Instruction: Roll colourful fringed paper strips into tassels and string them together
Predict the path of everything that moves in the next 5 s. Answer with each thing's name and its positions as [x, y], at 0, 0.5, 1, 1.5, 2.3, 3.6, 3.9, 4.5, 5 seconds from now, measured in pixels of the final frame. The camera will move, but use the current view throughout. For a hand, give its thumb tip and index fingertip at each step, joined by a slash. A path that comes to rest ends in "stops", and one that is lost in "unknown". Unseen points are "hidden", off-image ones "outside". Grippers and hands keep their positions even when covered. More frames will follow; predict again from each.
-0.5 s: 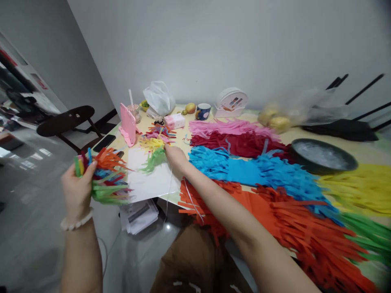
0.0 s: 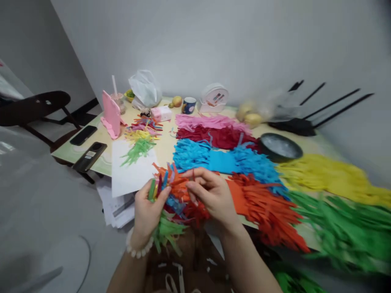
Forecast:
bunch of multicoloured paper tassels: [170, 207] [226, 259] [228, 250] [243, 219] [236, 200] [227, 207] [232, 205] [246, 206] [244, 205]
needle with thin white ribbon: [194, 181] [257, 238] [247, 242] [248, 219] [250, 188] [244, 185] [248, 185] [260, 185] [271, 181]
left hand: [168, 188]/[166, 186] [235, 234]/[227, 223] [236, 227]/[227, 218] [258, 196]/[246, 195] [240, 184]/[239, 183] [232, 183]/[224, 179] [238, 180]/[231, 178] [246, 186]/[249, 186] [255, 185]/[248, 181]
right hand: [183, 178]/[180, 177] [260, 231]/[252, 233] [243, 233]/[232, 213] [253, 201]/[240, 178] [253, 183]/[244, 178] [246, 190]/[236, 186] [252, 187]/[241, 184] [265, 187]/[257, 175] [289, 170]/[276, 173]

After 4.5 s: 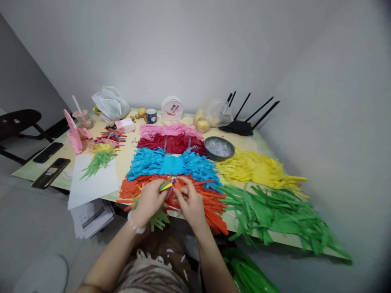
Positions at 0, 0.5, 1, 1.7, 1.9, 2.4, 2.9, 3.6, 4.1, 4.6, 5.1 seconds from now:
bunch of multicoloured paper tassels: [163, 205] [164, 204] [151, 203] [152, 193] [154, 193] [155, 195] [155, 194] [150, 178] [154, 178] [152, 181] [155, 184]
needle with thin white ribbon: [174, 187] [180, 183] [162, 176] [163, 173] [163, 173] [163, 173] [175, 168] [169, 154] [167, 153] [163, 164] [164, 166]
left hand: [167, 189]/[171, 189] [171, 187]/[172, 184] [160, 181]/[159, 187] [155, 171]/[156, 169] [156, 170]/[157, 169] [157, 174]/[159, 172] [161, 172]/[164, 171] [141, 158]/[145, 158] [158, 161]/[160, 159] [157, 163]/[159, 160] [161, 168]/[163, 170]
right hand: [174, 189]/[176, 179] [186, 174]/[187, 176] [159, 170]/[161, 173] [162, 174]/[160, 177] [163, 174]/[161, 177] [162, 174]/[161, 177] [175, 161]/[173, 166] [171, 157]/[169, 158] [169, 158]/[166, 158] [164, 166]/[161, 164] [160, 164]/[162, 162]

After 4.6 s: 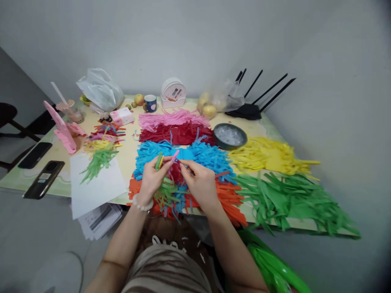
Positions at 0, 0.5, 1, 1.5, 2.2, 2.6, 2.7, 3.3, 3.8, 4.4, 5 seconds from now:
bunch of multicoloured paper tassels: [169, 184] [172, 186] [171, 182] [171, 183] [172, 186] [172, 186] [172, 186] [173, 188] [177, 191] [175, 180] [175, 181]
needle with thin white ribbon: [180, 163] [180, 164] [182, 158] [182, 154] [180, 164] [180, 165] [180, 165] [179, 165] [183, 166] [216, 144] [177, 157]
left hand: [172, 162]/[174, 158] [176, 168]/[179, 169] [171, 162]/[177, 162] [172, 163]/[172, 162] [170, 163]/[171, 157] [170, 163]/[170, 157] [170, 162]/[170, 157] [172, 164]/[169, 159] [179, 172]/[175, 175] [171, 156]/[168, 161] [175, 164]/[177, 170]
right hand: [181, 165]/[176, 163] [176, 164]/[177, 160] [182, 158]/[179, 156] [183, 158]/[180, 157] [181, 167]/[177, 169] [180, 168]/[178, 170] [180, 167]/[178, 170] [178, 166]/[178, 162] [179, 167]/[178, 170] [238, 129]/[238, 134] [173, 160]/[172, 159]

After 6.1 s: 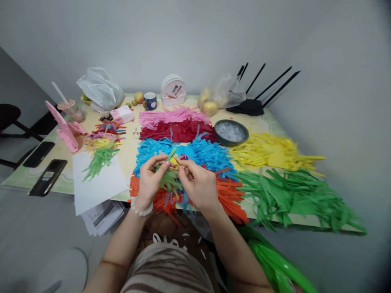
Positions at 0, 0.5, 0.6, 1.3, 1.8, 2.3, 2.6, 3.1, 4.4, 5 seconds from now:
bunch of multicoloured paper tassels: [172, 179] [178, 182] [178, 179] [165, 177] [163, 176] [163, 173] [164, 170] [164, 172] [185, 201] [188, 200]
bunch of multicoloured paper tassels: [103, 146] [103, 146] [103, 146] [97, 143] [99, 138] [100, 133] [100, 131] [99, 134] [144, 211] [157, 215]
needle with thin white ribbon: [180, 164] [181, 163] [183, 161] [195, 153] [194, 153] [193, 151] [193, 151] [194, 153] [180, 157] [189, 156]
left hand: [170, 162]/[169, 158] [177, 170]/[178, 168] [178, 171]/[178, 169] [111, 153]/[114, 154] [121, 147]/[121, 143] [120, 141]/[121, 137] [121, 138]/[121, 133] [118, 133]/[116, 129] [161, 161]/[162, 163] [173, 170]/[170, 165]
right hand: [179, 167]/[173, 166] [177, 165]/[178, 164] [184, 160]/[187, 161] [209, 153]/[214, 155] [204, 155]/[209, 156] [202, 155]/[207, 157] [202, 154]/[205, 157] [202, 155]/[204, 158] [177, 156]/[178, 156] [186, 161]/[183, 161]

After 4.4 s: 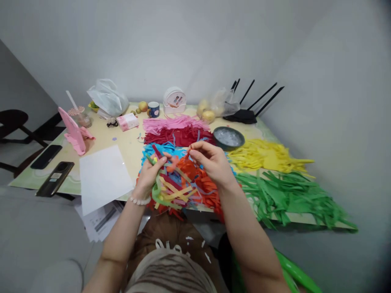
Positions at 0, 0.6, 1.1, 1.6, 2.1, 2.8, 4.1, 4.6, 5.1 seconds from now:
bunch of multicoloured paper tassels: [194, 191] [197, 191] [191, 193] [190, 191] [190, 192] [189, 189] [188, 189] [188, 185] [187, 182]
bunch of multicoloured paper tassels: [171, 184] [186, 183] [187, 176] [183, 176] [181, 183] [176, 181] stops
needle with thin white ribbon: [189, 153] [196, 153] [196, 160] [193, 162] [192, 161] [178, 161] [184, 163] [185, 157] [185, 156]
left hand: [172, 158]/[171, 160] [183, 164]/[179, 162] [179, 167]/[179, 167] [179, 169]/[179, 174] [184, 170]/[181, 176] [180, 166]/[181, 167] [177, 174]/[186, 169] [175, 165]/[178, 166] [176, 166]/[176, 166]
right hand: [187, 152]/[186, 153] [194, 157]/[191, 158] [191, 169]/[185, 169] [188, 171]/[186, 163] [199, 153]/[201, 154] [175, 160]/[175, 162] [182, 162]/[183, 163] [188, 155]/[185, 151] [185, 159]/[183, 157]

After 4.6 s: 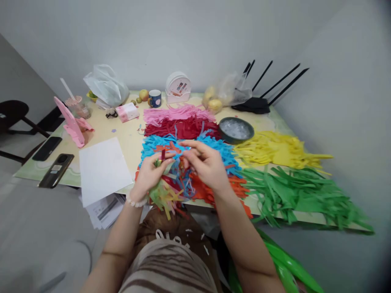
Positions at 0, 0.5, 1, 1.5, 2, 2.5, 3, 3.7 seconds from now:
needle with thin white ribbon: [183, 152] [184, 151] [189, 155] [186, 158] [182, 153] [170, 159] [178, 166] [177, 160]
left hand: [173, 160]/[176, 161] [173, 162]/[174, 161] [170, 163]/[173, 157] [173, 165]/[176, 160] [178, 170]/[182, 165] [173, 161]/[172, 168] [168, 157]/[169, 153] [179, 168]/[179, 166]
right hand: [187, 150]/[184, 146] [183, 155]/[181, 152] [183, 168]/[180, 169] [181, 165]/[183, 159] [183, 156]/[186, 158] [170, 160]/[167, 159] [178, 157]/[177, 159] [175, 160]/[176, 161]

